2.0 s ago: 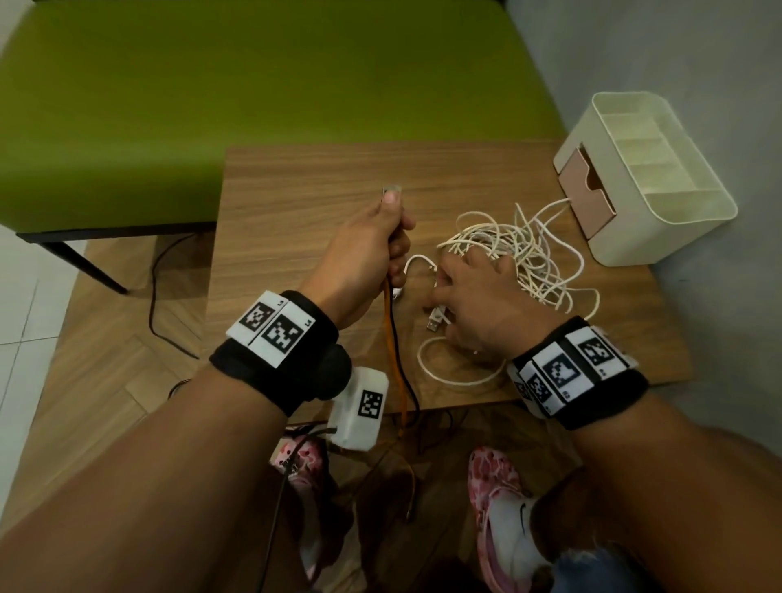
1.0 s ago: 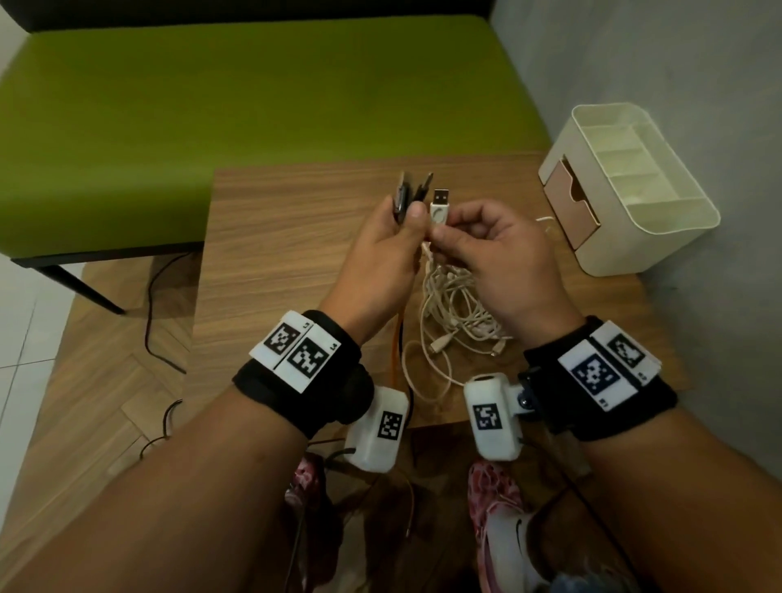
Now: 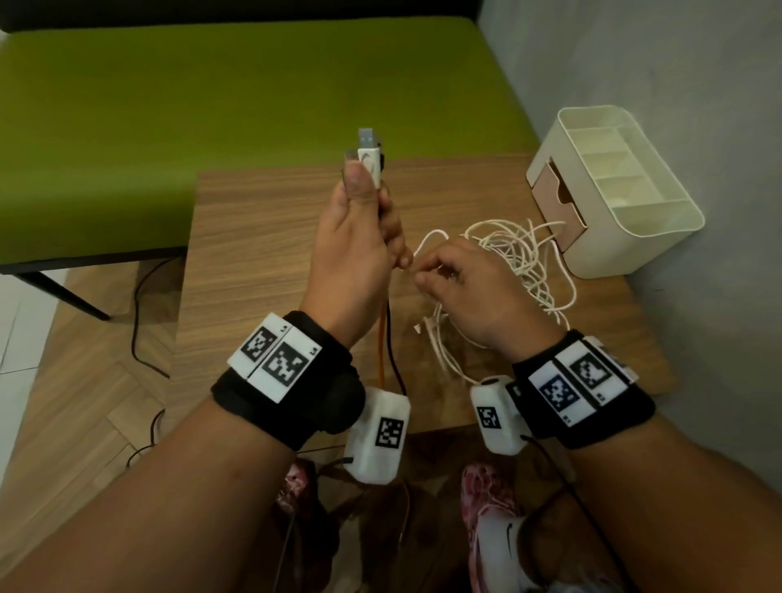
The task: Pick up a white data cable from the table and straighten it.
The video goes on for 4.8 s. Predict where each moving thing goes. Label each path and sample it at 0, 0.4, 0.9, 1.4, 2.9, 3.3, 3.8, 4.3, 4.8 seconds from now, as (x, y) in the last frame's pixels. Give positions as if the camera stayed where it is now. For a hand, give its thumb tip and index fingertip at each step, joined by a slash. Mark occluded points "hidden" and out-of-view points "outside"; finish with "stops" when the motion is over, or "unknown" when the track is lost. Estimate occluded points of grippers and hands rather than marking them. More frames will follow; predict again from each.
bunch of orange, black and white cables: (369, 171) (331, 178) (354, 168) (388, 230) (338, 189) (324, 185) (396, 242) (249, 161) (394, 240)
tangled pile of white cables: (513, 263) (505, 260) (502, 250) (496, 247) (466, 290) (461, 294) (458, 281) (456, 280) (475, 259)
white USB data cable: (403, 269) (376, 276) (397, 276) (394, 243) (395, 201) (388, 222) (403, 250) (362, 163) (390, 248)
left hand: (353, 162)/(388, 201) (370, 163)/(344, 198) (399, 193)/(375, 207) (413, 255)/(397, 267) (362, 193)/(361, 231) (354, 188)/(354, 226) (402, 255)/(408, 271) (291, 158)/(298, 191) (391, 244)/(417, 212)
right hand: (414, 275)/(415, 274) (412, 274)/(409, 277) (416, 268)/(421, 285) (421, 233)/(423, 247) (438, 238)/(448, 214) (420, 240)/(410, 250) (412, 246)/(409, 248) (448, 229)/(449, 251) (418, 262)/(423, 270)

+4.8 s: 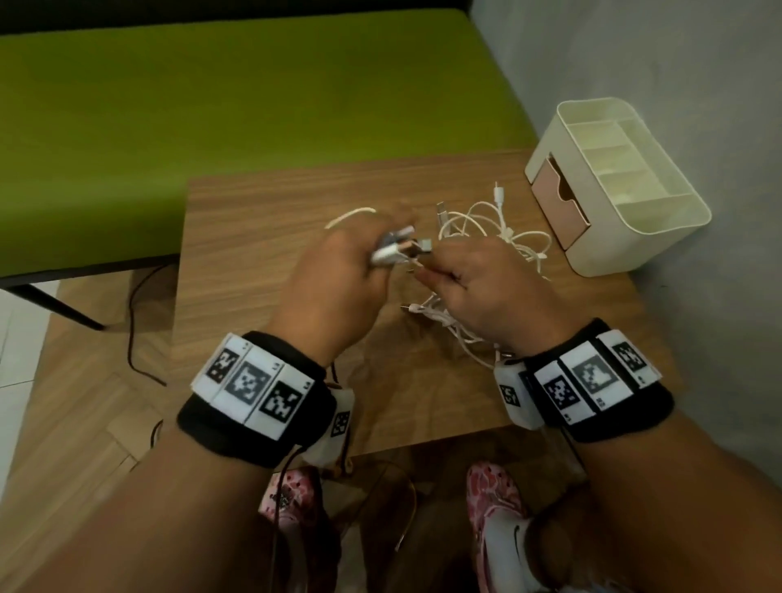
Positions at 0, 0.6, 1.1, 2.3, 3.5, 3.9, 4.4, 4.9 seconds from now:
bunch of orange, black and white cables: (393, 247) (314, 204) (370, 223) (372, 255) (399, 250) (309, 197) (323, 198) (346, 226)
tangled pile of white cables: (477, 263) (448, 302) (441, 307) (435, 305) (428, 312) (397, 277) (396, 304) (400, 316)
white USB data cable: (389, 254) (374, 239) (410, 250) (407, 257) (395, 257) (357, 306) (391, 237) (384, 261)
left hand: (391, 251)/(416, 217) (336, 207)/(354, 230) (395, 239)/(391, 271) (368, 261)/(372, 274) (393, 263)/(394, 286) (344, 210)/(340, 245) (365, 209)/(361, 248) (348, 232)/(375, 233)
right hand: (419, 268)/(424, 276) (431, 254)/(426, 263) (412, 258)/(419, 265) (424, 259)/(417, 267) (413, 267)/(410, 266) (432, 281)/(424, 230) (404, 304)/(390, 290) (409, 264)/(397, 258)

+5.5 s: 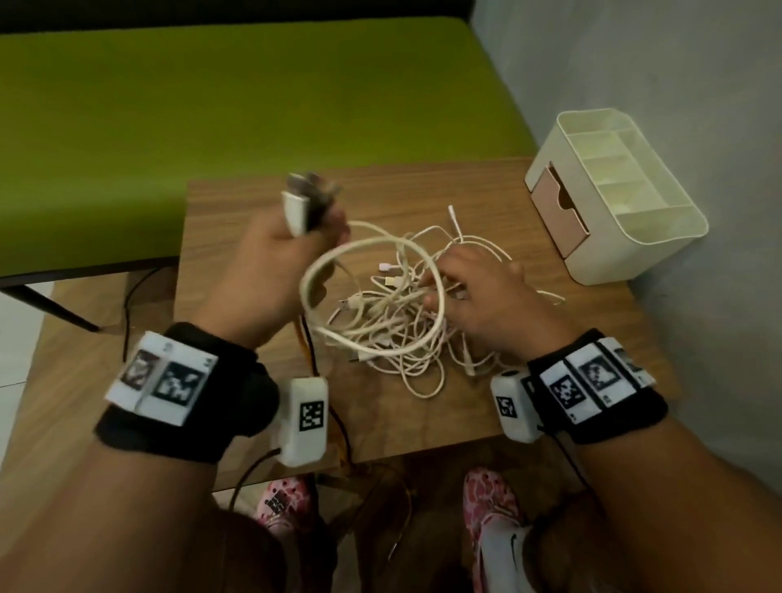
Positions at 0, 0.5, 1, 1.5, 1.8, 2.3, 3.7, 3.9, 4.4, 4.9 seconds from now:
bunch of orange, black and white cables: (307, 208) (397, 255) (542, 325) (766, 436) (571, 389) (475, 366) (325, 289) (330, 285) (397, 228) (515, 242)
tangled pile of white cables: (403, 312) (450, 340) (437, 325) (437, 325) (437, 325) (437, 325) (437, 325) (437, 325) (453, 322) (534, 330)
white USB data cable: (373, 242) (458, 297) (595, 524) outside (523, 574) (450, 502) (341, 434) (342, 435) (419, 405) (452, 378)
white USB data cable: hidden hidden hidden hidden hidden hidden (358, 351) (362, 354) (456, 252) (551, 237)
left hand: (337, 214)/(339, 240) (428, 252)/(447, 284) (591, 322)/(581, 399) outside/(753, 512) (578, 440)/(555, 441) (508, 393)/(498, 392) (334, 289)/(322, 320) (340, 285)/(330, 320) (415, 235)/(421, 253) (527, 242)/(547, 273)
right hand: (421, 295)/(419, 283) (478, 324)/(480, 330) (615, 545)/(647, 472) outside (662, 453)/(661, 360) (491, 362)/(481, 330) (366, 356)/(359, 347) (360, 348)/(363, 342) (453, 254)/(457, 252) (551, 240)/(555, 228)

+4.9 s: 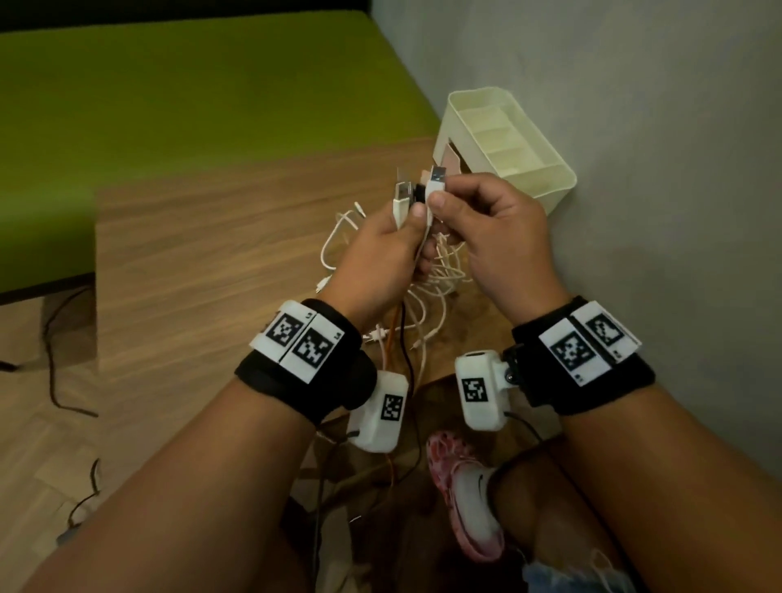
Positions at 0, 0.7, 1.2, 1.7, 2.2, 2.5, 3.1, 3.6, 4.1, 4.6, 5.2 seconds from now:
bunch of orange, black and white cables: (407, 204) (351, 163) (353, 164) (335, 175) (380, 218) (326, 184) (397, 223) (249, 132) (365, 196) (267, 118) (388, 209)
tangled pile of white cables: (430, 275) (410, 251) (417, 244) (420, 226) (414, 237) (417, 232) (417, 264) (417, 246) (414, 247) (405, 247) (417, 261)
white USB data cable: (371, 330) (406, 288) (401, 288) (370, 317) (358, 336) (338, 323) (368, 347) (338, 308) (353, 350) (361, 296) (359, 354)
white USB data cable: (434, 196) (372, 155) (384, 260) (369, 261) (396, 233) (375, 233) (424, 221) (355, 157) (389, 209) (363, 153) (414, 210)
left hand: (417, 203)/(438, 228) (360, 165)/(378, 190) (365, 168)/(387, 184) (352, 172)/(349, 201) (403, 243)/(381, 263) (361, 214)/(344, 228) (403, 230)/(412, 216) (301, 146)/(312, 163) (364, 198)/(370, 197) (317, 117)/(314, 146) (397, 210)/(401, 210)
right hand: (434, 198)/(435, 188) (422, 255)/(428, 253) (386, 267)/(382, 264) (400, 242)/(408, 257) (399, 239)/(406, 245) (406, 241)/(401, 258) (408, 221)/(404, 214) (413, 230)/(410, 246) (411, 221)/(406, 239) (403, 227)/(403, 246) (409, 212)/(401, 224)

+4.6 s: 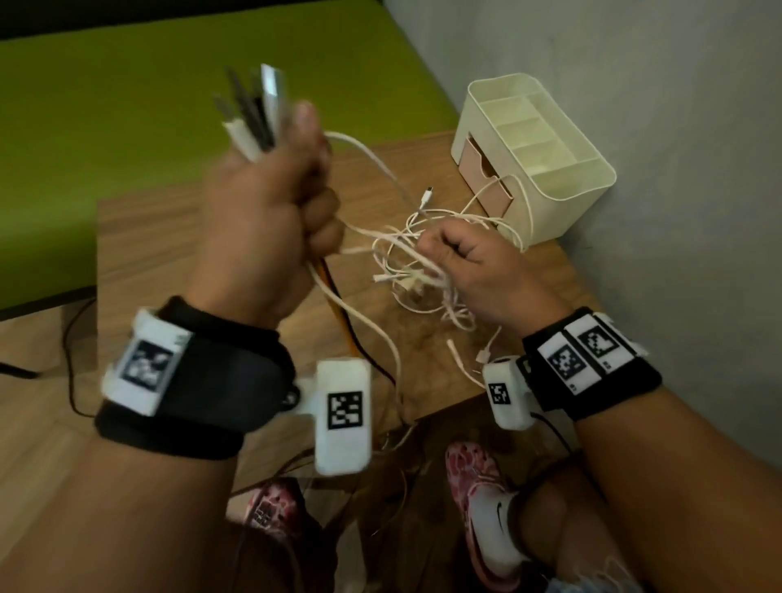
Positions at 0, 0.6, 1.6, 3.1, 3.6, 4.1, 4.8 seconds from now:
bunch of orange, black and white cables: (257, 125) (403, 222) (313, 173) (292, 176) (366, 216) (340, 237) (341, 218)
tangled pile of white cables: (422, 263) (435, 280) (422, 273) (417, 262) (419, 260) (429, 245) (406, 258)
white USB data cable: (373, 328) (372, 388) (360, 354) (343, 354) (351, 392) (322, 391) (335, 384)
white USB data cable: (373, 159) (432, 221) (389, 212) (371, 189) (403, 224) (386, 241) (378, 234)
left hand: (317, 121)/(313, 156) (412, 223)/(417, 223) (351, 183)/(357, 209) (311, 175)/(330, 199) (363, 226)/(383, 234) (333, 249)/(354, 253) (354, 226)/(361, 242)
right hand: (419, 239)/(419, 260) (426, 222)/(417, 236) (409, 235)/(425, 263) (424, 219)/(415, 231) (398, 238)/(414, 255) (410, 246)/(407, 243) (417, 231)/(415, 233)

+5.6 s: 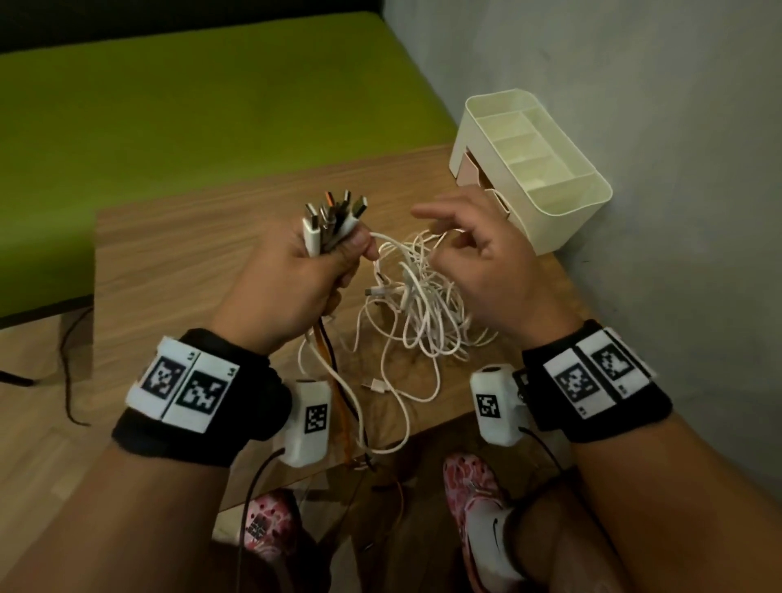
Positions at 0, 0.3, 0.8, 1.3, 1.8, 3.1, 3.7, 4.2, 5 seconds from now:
bunch of orange, black and white cables: (330, 227) (330, 225) (339, 224) (411, 216) (405, 253) (351, 270) (346, 271) (351, 272) (356, 271)
tangled pile of white cables: (425, 300) (419, 316) (417, 318) (437, 304) stops
white USB data cable: (389, 241) (392, 232) (396, 237) (519, 442) (449, 430) (373, 419) (363, 409) (367, 410) (371, 410)
left hand: (362, 230)/(372, 259) (362, 222)/(372, 250) (373, 224)/(387, 252) (476, 215)/(484, 290) (473, 231)/(487, 301) (379, 292)/(357, 295) (355, 299)/(341, 292) (361, 299)/(343, 293) (368, 298)/(349, 295)
right hand: (428, 249)/(409, 211) (397, 266)/(390, 249) (415, 244)/(408, 237) (508, 466)/(501, 422) (422, 471)/(409, 451) (419, 281)/(408, 261) (373, 370)/(376, 372) (391, 400)/(383, 385) (425, 413)/(416, 408)

